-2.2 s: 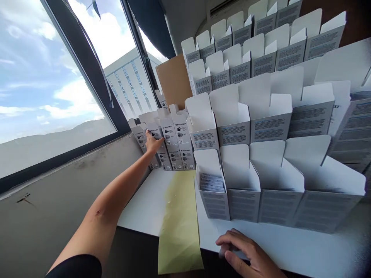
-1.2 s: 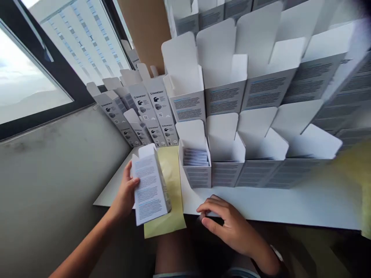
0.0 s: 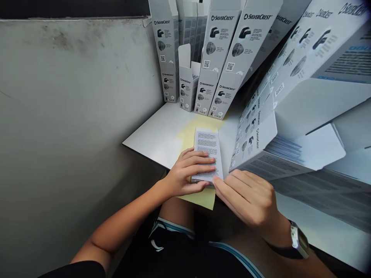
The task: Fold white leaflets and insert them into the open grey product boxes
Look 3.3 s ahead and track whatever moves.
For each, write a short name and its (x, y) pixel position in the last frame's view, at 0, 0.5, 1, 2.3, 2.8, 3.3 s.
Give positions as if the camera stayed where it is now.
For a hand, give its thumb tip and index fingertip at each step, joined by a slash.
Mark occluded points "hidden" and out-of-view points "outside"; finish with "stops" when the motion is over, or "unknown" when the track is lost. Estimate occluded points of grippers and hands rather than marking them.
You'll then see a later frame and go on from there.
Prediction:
left hand: (210, 183)/(216, 170) (212, 185)/(212, 167) (212, 185)/(209, 178) (211, 184)/(208, 177) (211, 183)/(208, 177) (207, 183)/(207, 171)
right hand: (217, 183)/(214, 181) (218, 183)/(216, 183) (219, 182)/(217, 185) (209, 180)/(210, 180) (215, 185)/(208, 171) (212, 182)/(206, 167)

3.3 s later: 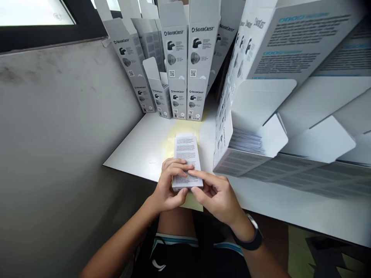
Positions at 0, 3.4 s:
grey product box with open flaps: (187, 161) outside
right hand: (194, 187)/(186, 173) outside

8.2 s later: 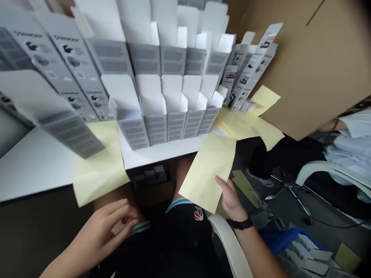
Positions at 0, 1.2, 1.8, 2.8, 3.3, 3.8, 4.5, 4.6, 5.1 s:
left hand: (132, 223)/(132, 223) outside outside outside outside outside outside outside outside
right hand: (216, 177)/(213, 172) outside/(169, 252) outside/(213, 249) outside outside outside outside outside outside

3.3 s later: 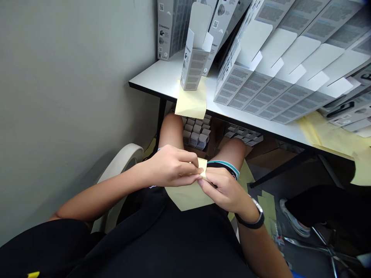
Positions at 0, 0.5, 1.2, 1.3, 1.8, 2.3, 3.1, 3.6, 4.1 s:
yellow sticker backing sheet: (190, 188) (189, 187) (192, 187) (192, 186) (187, 182) (186, 179) outside (361, 132) (339, 134)
left hand: (200, 176)/(195, 174) (199, 171)/(197, 173) (198, 173)/(198, 175) (195, 170)/(196, 173) (186, 164)/(191, 163) (183, 164)/(190, 162) (186, 158)/(192, 151) (194, 159)/(193, 157) (194, 162)/(194, 162)
right hand: (200, 180)/(212, 189) (199, 180)/(212, 188) (198, 178)/(211, 187) (197, 178)/(211, 187) (190, 175)/(195, 180) (189, 181)/(192, 183) outside unknown

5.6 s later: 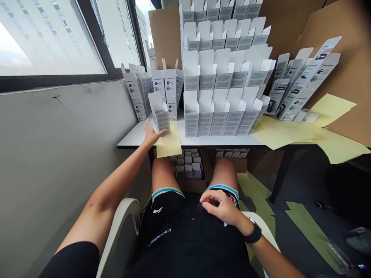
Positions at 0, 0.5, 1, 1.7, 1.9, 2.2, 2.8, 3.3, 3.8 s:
grey product box with open flaps: (161, 118) (161, 118) (185, 169) (174, 168) (172, 167) (169, 166) (168, 167) (165, 167) (162, 170)
clear round sticker: hidden hidden hidden (202, 201) (190, 205) (181, 207) (179, 209) (176, 211) hidden
left hand: (166, 132)/(149, 120) (165, 126)/(155, 116) (189, 186)/(174, 156) (185, 209)/(176, 171) (183, 205)/(174, 171) (182, 206)/(172, 170) (181, 208)/(171, 169) (179, 209)/(168, 168) (177, 215)/(168, 169)
right hand: (202, 204)/(200, 205) (208, 203)/(202, 194) (201, 198)/(197, 162) (210, 196)/(208, 184) (198, 201)/(191, 203) (190, 210)/(183, 207) (191, 212)/(183, 209) (182, 222)/(180, 206) (172, 204)/(174, 204)

